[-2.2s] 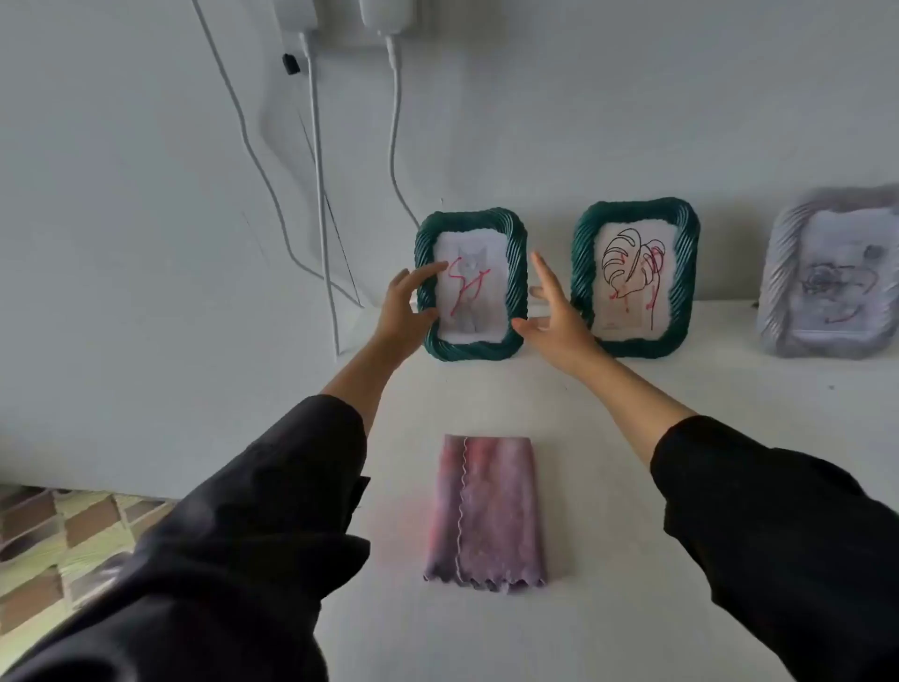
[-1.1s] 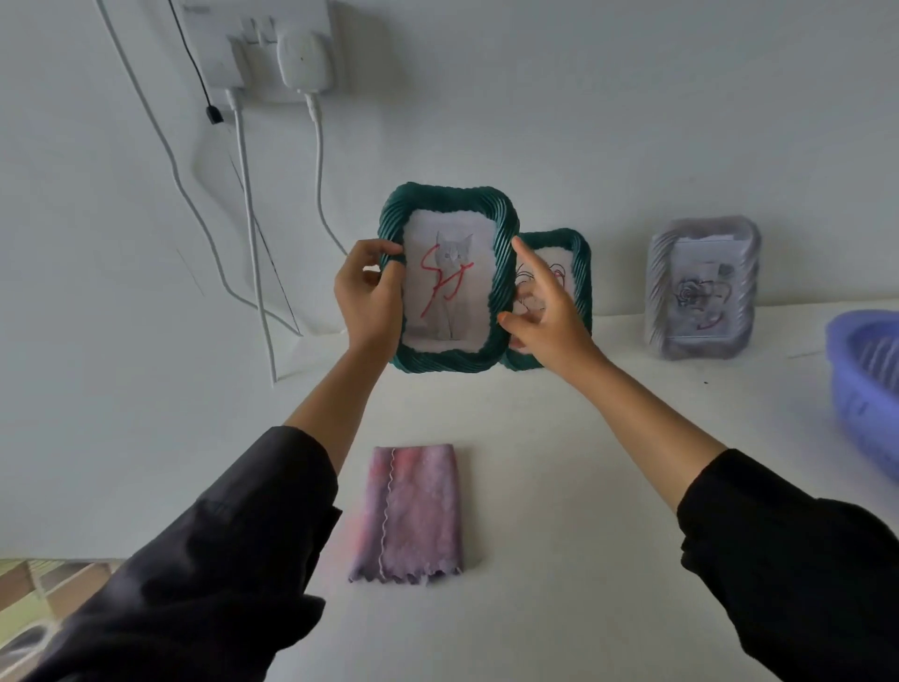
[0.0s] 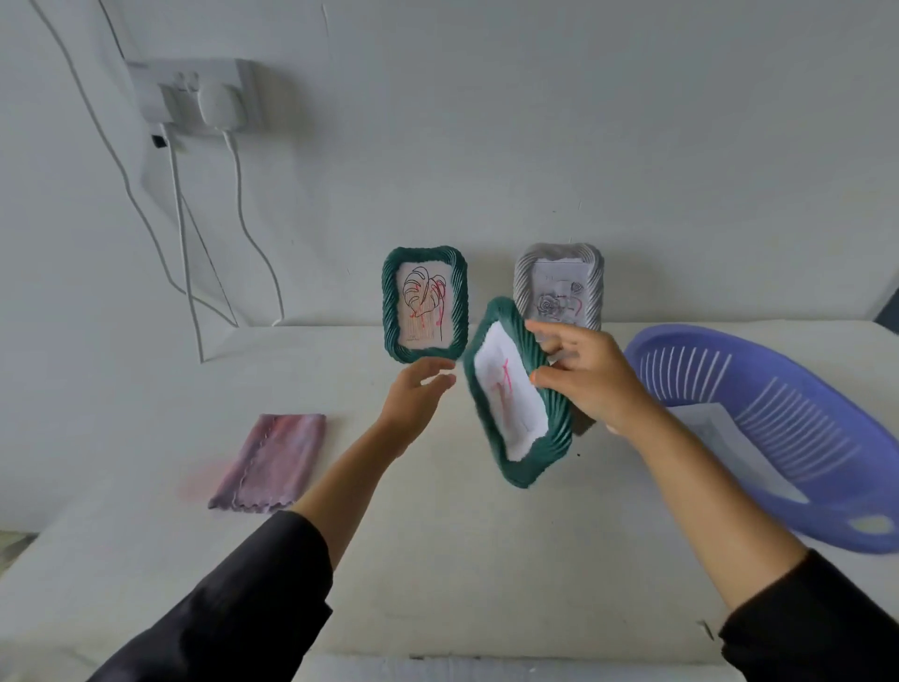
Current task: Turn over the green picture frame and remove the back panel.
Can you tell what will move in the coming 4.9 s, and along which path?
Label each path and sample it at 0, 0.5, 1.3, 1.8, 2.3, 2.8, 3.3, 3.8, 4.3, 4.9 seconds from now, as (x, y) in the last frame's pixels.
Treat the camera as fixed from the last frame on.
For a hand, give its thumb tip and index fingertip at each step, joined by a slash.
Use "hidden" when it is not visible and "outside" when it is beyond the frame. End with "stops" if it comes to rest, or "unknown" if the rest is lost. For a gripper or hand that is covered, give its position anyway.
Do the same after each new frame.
green picture frame: (515, 392) (488, 450) (492, 473) (492, 476) (489, 470) stops
brown cardboard back panel: hidden (488, 447) (491, 470) (491, 473) (488, 468) stops
left hand: (450, 374)/(458, 364) (441, 405)/(448, 381) (449, 409)/(452, 410) (454, 401)/(446, 395) (443, 409)/(442, 405) (456, 491)/(454, 482) (455, 532)/(459, 501) (455, 534)/(445, 485) (456, 530)/(452, 496) (438, 446)/(441, 436)
right hand: (531, 372)/(522, 317) (494, 385)/(483, 372) (522, 404)/(512, 400) (516, 410)/(519, 412) (520, 419)/(519, 396) (530, 543)/(526, 507) (531, 537)/(529, 515) (532, 531)/(528, 513) (532, 532)/(528, 523) (531, 455)/(527, 438)

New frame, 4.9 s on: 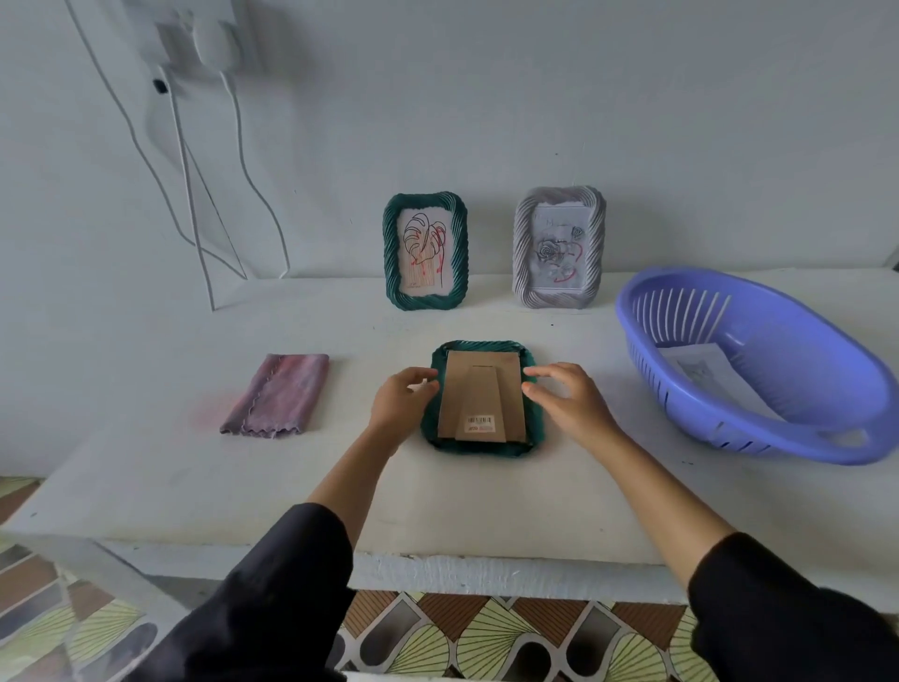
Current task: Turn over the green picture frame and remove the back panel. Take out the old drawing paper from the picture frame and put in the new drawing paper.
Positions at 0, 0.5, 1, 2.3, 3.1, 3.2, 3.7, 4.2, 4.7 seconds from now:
brown cardboard back panel: (482, 397) (483, 398) (485, 395) (486, 392) (392, 378) (391, 392) (381, 394) stops
cat drawing paper: hidden hidden hidden hidden (486, 398) (486, 398) (486, 398) (484, 397) (491, 370)
left hand: (434, 381)/(438, 373) (439, 379)/(446, 377) (450, 365)/(451, 377) (472, 387)/(477, 363) (362, 363)/(379, 349) (360, 370)/(377, 363) (452, 375)/(438, 371) (465, 389)/(443, 369) (468, 358)/(460, 360)

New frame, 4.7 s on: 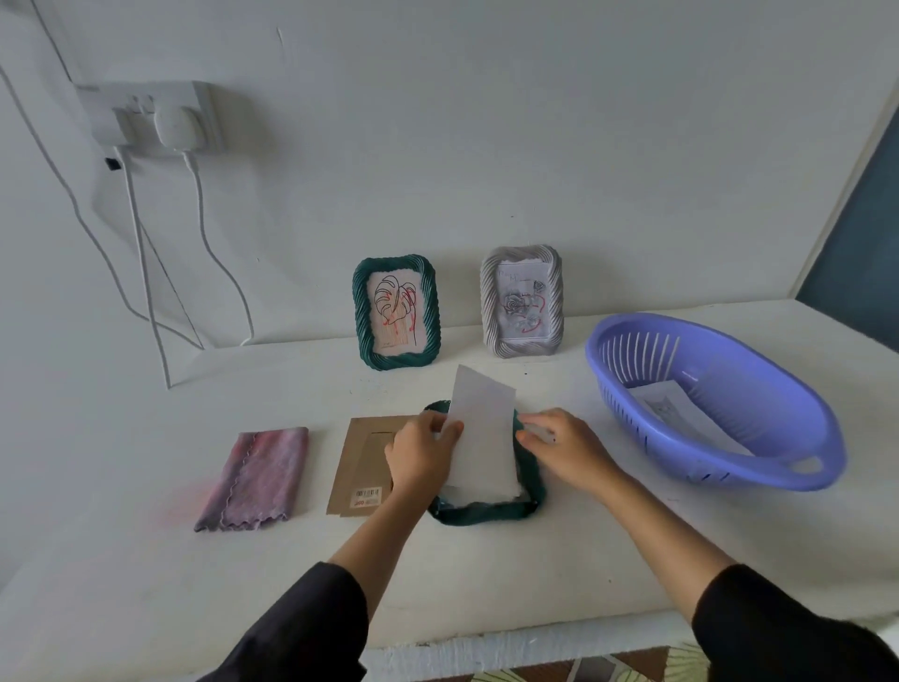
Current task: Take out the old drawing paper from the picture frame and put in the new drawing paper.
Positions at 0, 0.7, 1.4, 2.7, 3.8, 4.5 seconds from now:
cat drawing paper: (480, 429) (603, 427) stops
white paper with gray sketch: (684, 416) (684, 416) (689, 422) (533, 387) (482, 461) (483, 455)
left hand: (456, 419)/(447, 421) (576, 428)/(556, 418) (594, 354)/(572, 353) (491, 365)/(502, 371) (461, 457)/(437, 430) (456, 450)/(434, 422)
right hand: (518, 435)/(513, 418) (627, 396)/(661, 383) (663, 383)/(697, 395) (496, 372)/(511, 382) (510, 447)/(505, 429) (506, 443)/(500, 422)

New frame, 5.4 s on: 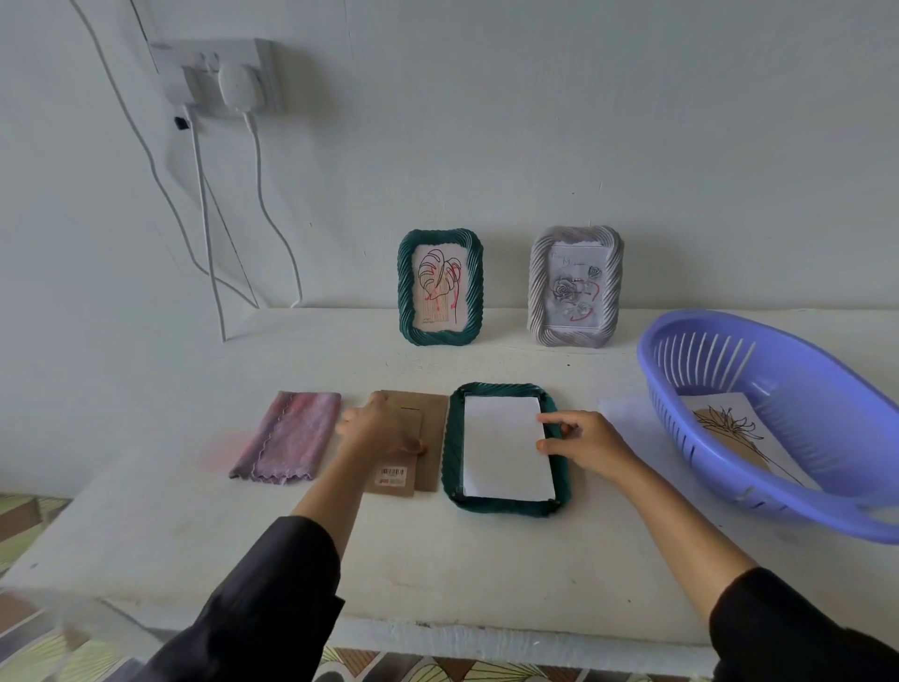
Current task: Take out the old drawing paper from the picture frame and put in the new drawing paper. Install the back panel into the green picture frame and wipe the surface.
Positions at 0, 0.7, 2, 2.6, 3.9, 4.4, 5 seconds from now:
brown cardboard back panel: (407, 442) (455, 394) (509, 435) (510, 440) stops
white paper with gray sketch: (506, 447) (504, 466) (504, 466) (504, 466) hidden hidden hidden
left hand: (430, 446)/(376, 400) (449, 386)/(432, 345) (500, 428)/(486, 420) (503, 438)/(485, 432) (497, 436)/(473, 423) (455, 443)/(446, 440) (465, 468)/(448, 452)
right hand: (535, 443)/(533, 414) (542, 398)/(540, 386) (549, 432)/(536, 414) (551, 439)/(533, 417) (547, 423)/(543, 427) (553, 461)/(582, 449) (543, 476)/(572, 465)

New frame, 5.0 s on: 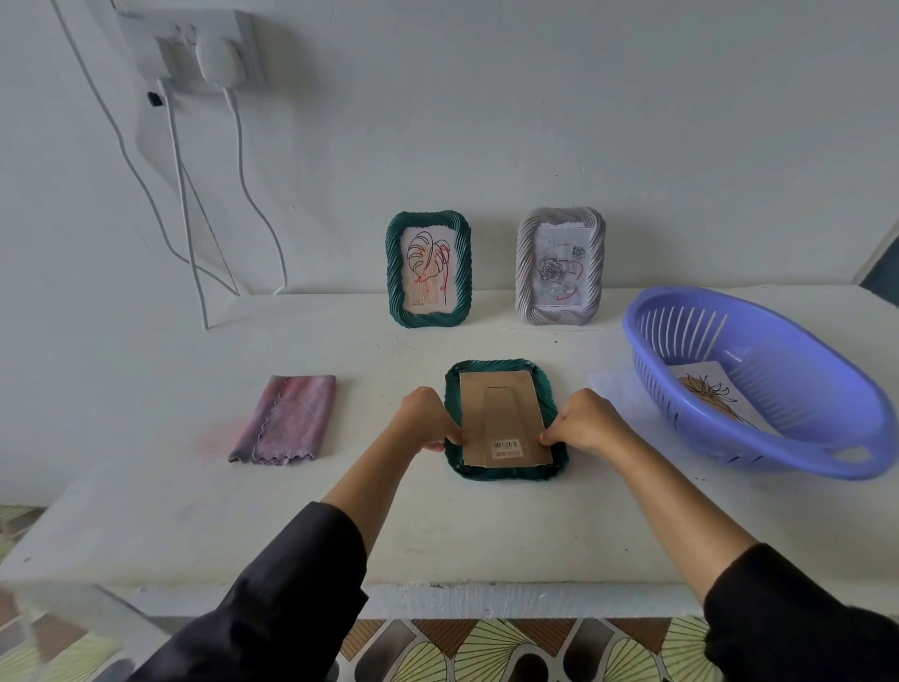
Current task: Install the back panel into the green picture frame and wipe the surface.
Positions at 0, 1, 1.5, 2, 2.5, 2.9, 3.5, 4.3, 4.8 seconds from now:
left hand: (464, 441)/(447, 427) (468, 447)/(472, 431) (470, 445)/(477, 432) (470, 440)/(469, 437) (471, 443)/(476, 437) (471, 439)/(472, 440) (470, 440)/(459, 437) (467, 441)/(463, 440) (467, 441)/(468, 443)
right hand: (539, 444)/(567, 432) (531, 456)/(526, 435) (526, 449)/(538, 453) (527, 446)/(529, 449) (537, 457)/(554, 479) (538, 461)/(550, 474) (531, 444)/(540, 430) (533, 440)/(553, 445) (535, 440)/(554, 451)

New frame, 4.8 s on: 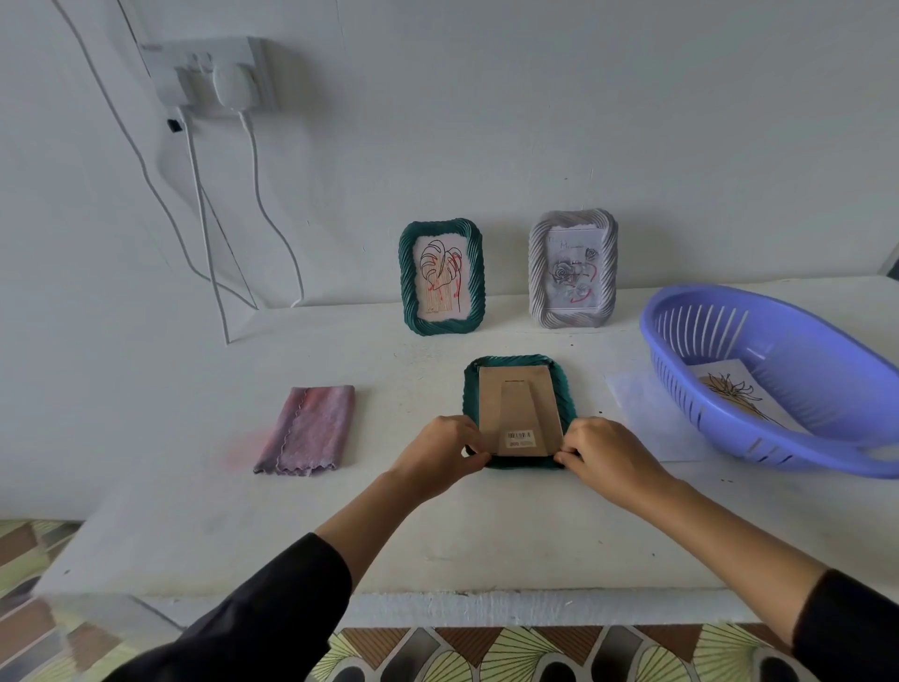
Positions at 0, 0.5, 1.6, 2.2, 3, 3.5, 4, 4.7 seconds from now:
green picture frame: (518, 411) (518, 411) (521, 410) (519, 416) (519, 419) (519, 417) (520, 413) (540, 391)
brown cardboard back panel: (518, 411) (518, 409) (520, 409) (517, 414) (518, 416) (518, 416) (519, 411) (537, 391)
left hand: (487, 448)/(487, 449) (486, 445)/(480, 450) (474, 403)/(485, 405) (481, 368)/(477, 355) (482, 374)/(481, 359) (484, 371)/(482, 362) (466, 399)/(472, 384) (492, 346)/(489, 330)
right hand: (555, 445)/(575, 456) (555, 441)/(579, 453) (544, 419)/(572, 428) (535, 370)/(541, 355) (535, 370)/(537, 358) (536, 369)/(538, 362) (563, 402)/(557, 379) (548, 345)/(556, 333)

